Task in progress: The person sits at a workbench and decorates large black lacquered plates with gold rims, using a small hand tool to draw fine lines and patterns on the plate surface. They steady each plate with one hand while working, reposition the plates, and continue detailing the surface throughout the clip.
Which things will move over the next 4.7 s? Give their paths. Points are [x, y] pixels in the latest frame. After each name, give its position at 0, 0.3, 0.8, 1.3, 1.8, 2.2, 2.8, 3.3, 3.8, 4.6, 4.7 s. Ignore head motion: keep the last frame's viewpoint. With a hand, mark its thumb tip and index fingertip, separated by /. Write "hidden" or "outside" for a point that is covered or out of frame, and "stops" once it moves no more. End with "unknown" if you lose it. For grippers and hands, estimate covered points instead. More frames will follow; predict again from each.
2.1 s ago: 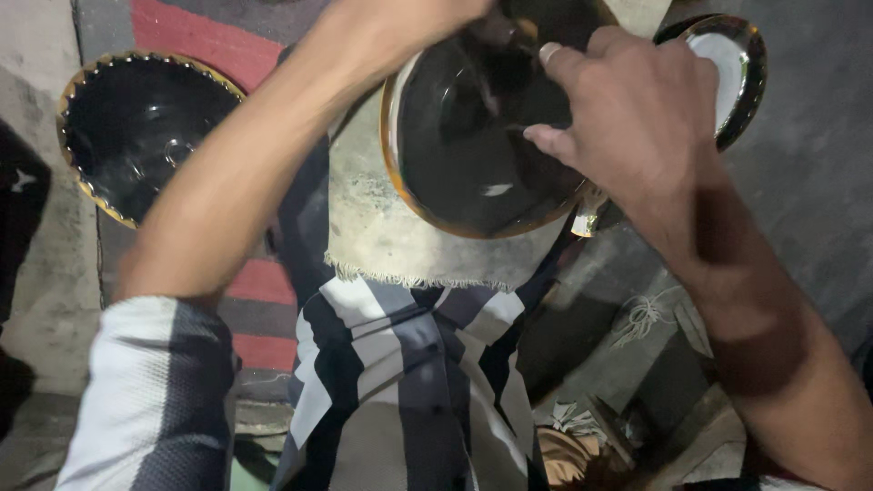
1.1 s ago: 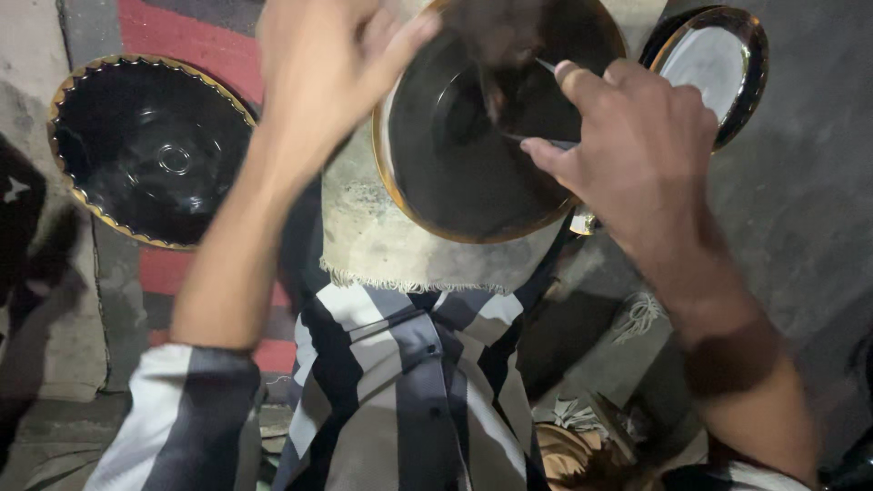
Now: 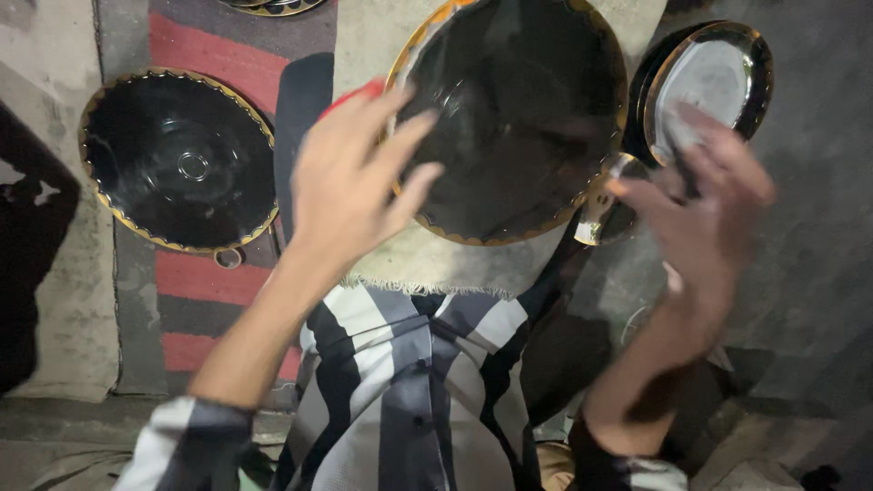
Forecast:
metal divider compass: [685, 161] [775, 227] [728, 180] [670, 167] [663, 168] [555, 263] [491, 277] [473, 268] [459, 260] [449, 234] [449, 229]
left hand: [431, 171]/[417, 117] [549, 242]/[575, 135] [583, 209]/[597, 89] [522, 293]/[525, 182] [543, 263]/[562, 161] [536, 314]/[539, 195] [505, 329]/[544, 247] [493, 311]/[501, 255] [494, 293]/[488, 249] [505, 235]/[478, 238] [505, 240]/[478, 227]
right hand: [605, 180]/[663, 116] [725, 203]/[753, 209] [685, 171]/[706, 179] [625, 163]/[654, 169] [618, 159]/[650, 161] [522, 259]/[568, 209] [455, 287]/[502, 222] [445, 278]/[475, 224] [448, 260]/[475, 230] [448, 247]/[467, 213] [449, 246]/[472, 205]

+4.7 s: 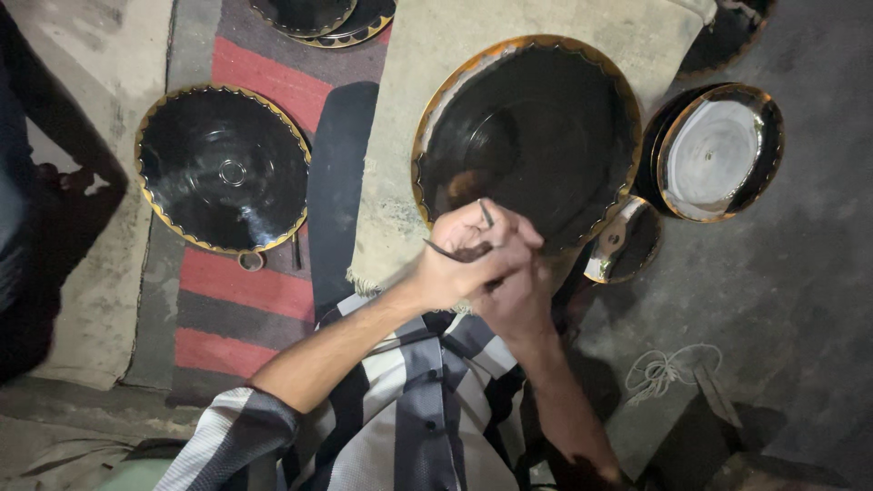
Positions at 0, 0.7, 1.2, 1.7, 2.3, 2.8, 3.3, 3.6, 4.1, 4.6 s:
large black gold-rimmed plate: [527, 150] [526, 134] outside [556, 111] stops
small black gold-rimmed plate: [303, 12] outside [231, 37] [452, 222] [474, 219] stops
metal divider compass: [471, 243] [667, 172] [731, 92] [714, 191] [510, 258] [509, 255] [509, 253] [507, 247] stops
left hand: [522, 256]/[499, 242] outside [172, 8]/[148, 8] [390, 237]/[372, 221] [455, 239]/[400, 156] [468, 242]/[421, 146] [470, 243]/[423, 148] [470, 237]/[422, 144] stops
right hand: [468, 261]/[493, 224] [630, 139]/[676, 128] outside/[779, 17] [666, 159]/[733, 161] [497, 270]/[529, 234] [491, 263]/[522, 225] [491, 266]/[520, 223] [490, 261]/[517, 217] stops

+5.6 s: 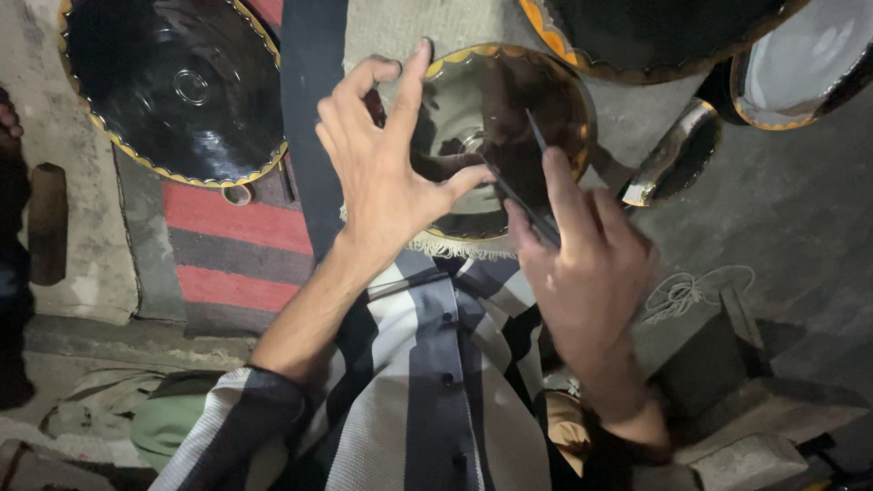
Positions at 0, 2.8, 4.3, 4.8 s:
large black gold-rimmed plate: [657, 14] [657, 14] outside [651, 9]
small black gold-rimmed plate: [498, 140] [461, 183] outside outside
metal divider compass: [532, 194] [512, 179] [822, 130] [853, 155]
right hand: [513, 212]/[552, 150] [497, 217]/[517, 146] [755, 53]/[834, 52] [772, 92]/[844, 106]

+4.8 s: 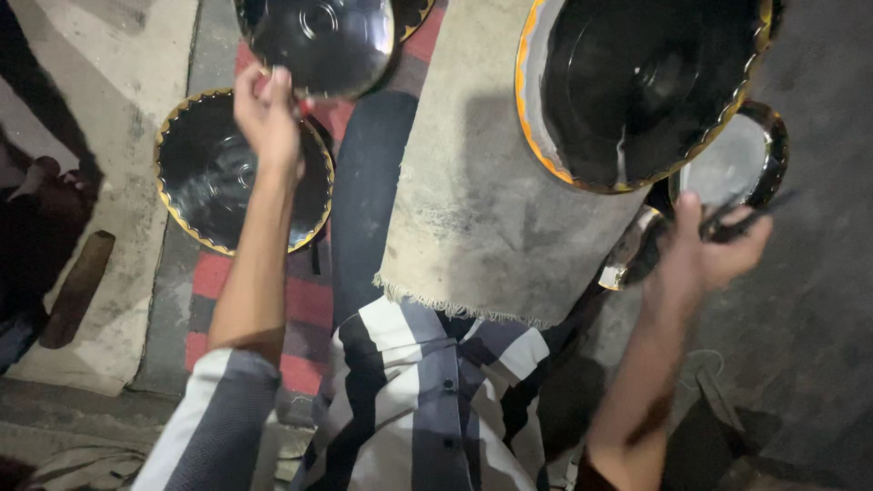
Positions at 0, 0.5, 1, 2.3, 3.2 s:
small black gold-rimmed plate: [316, 27] [290, 175] [481, 216] [494, 199] [498, 200]
metal divider compass: [737, 222] [641, 276] [573, 280] [530, 236] [529, 237]
left hand: [286, 32]/[268, 25] [279, 265]/[254, 269] [423, 252]/[405, 229] [485, 228]/[439, 145] [490, 230]/[442, 146]
right hand: [684, 187]/[725, 195] [607, 281]/[652, 244] [539, 289]/[580, 244] [511, 254]/[538, 204] [509, 253]/[536, 207]

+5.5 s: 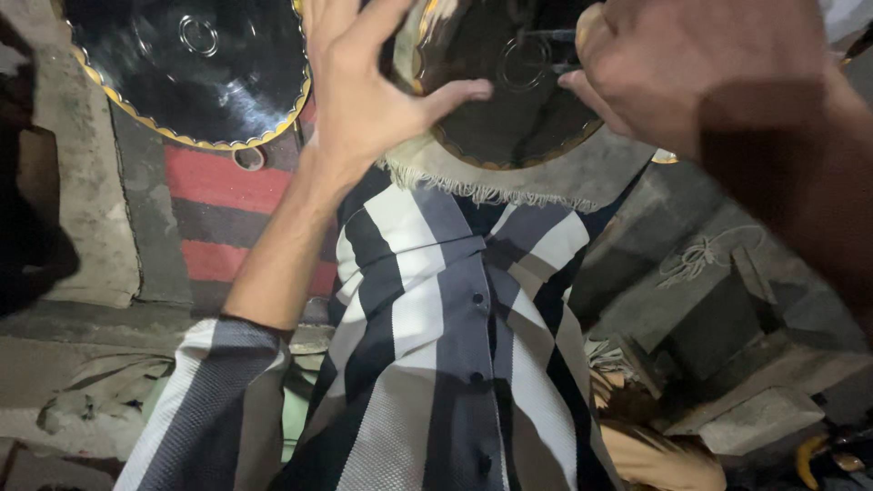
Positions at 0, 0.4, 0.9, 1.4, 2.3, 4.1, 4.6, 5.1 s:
large black gold-rimmed plate: outside outside outside outside outside outside outside [577, 7]
small black gold-rimmed plate: hidden [518, 66] [517, 97] [526, 77] [527, 73] outside hidden hidden
right hand: [585, 81]/[633, 44] [606, 74]/[622, 43] [579, 87]/[615, 55] [580, 92]/[634, 45] [581, 86]/[624, 37] [653, 59]/[706, 52] outside [733, 79]/[797, 96]

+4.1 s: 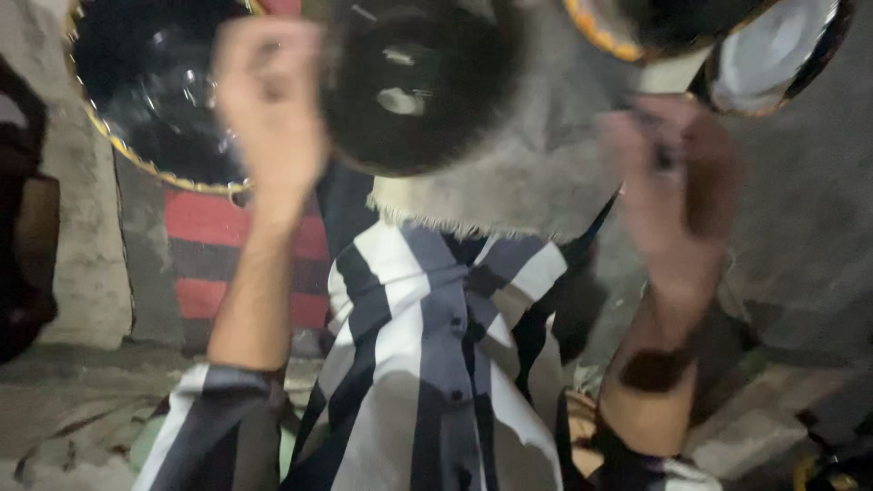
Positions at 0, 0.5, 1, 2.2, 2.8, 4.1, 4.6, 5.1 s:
large black gold-rimmed plate: [666, 16] outside [595, 46] outside outside hidden [534, 81] [521, 88]
metal divider compass: hidden hidden hidden [653, 73] [652, 67] [618, 66] [594, 84] [566, 105]
right hand: [598, 124]/[639, 119] outside [675, 132]/[728, 146] [634, 92]/[673, 51] [636, 86]/[673, 40] [640, 113]/[640, 53] [628, 87]/[613, 74] [566, 118]/[590, 128]

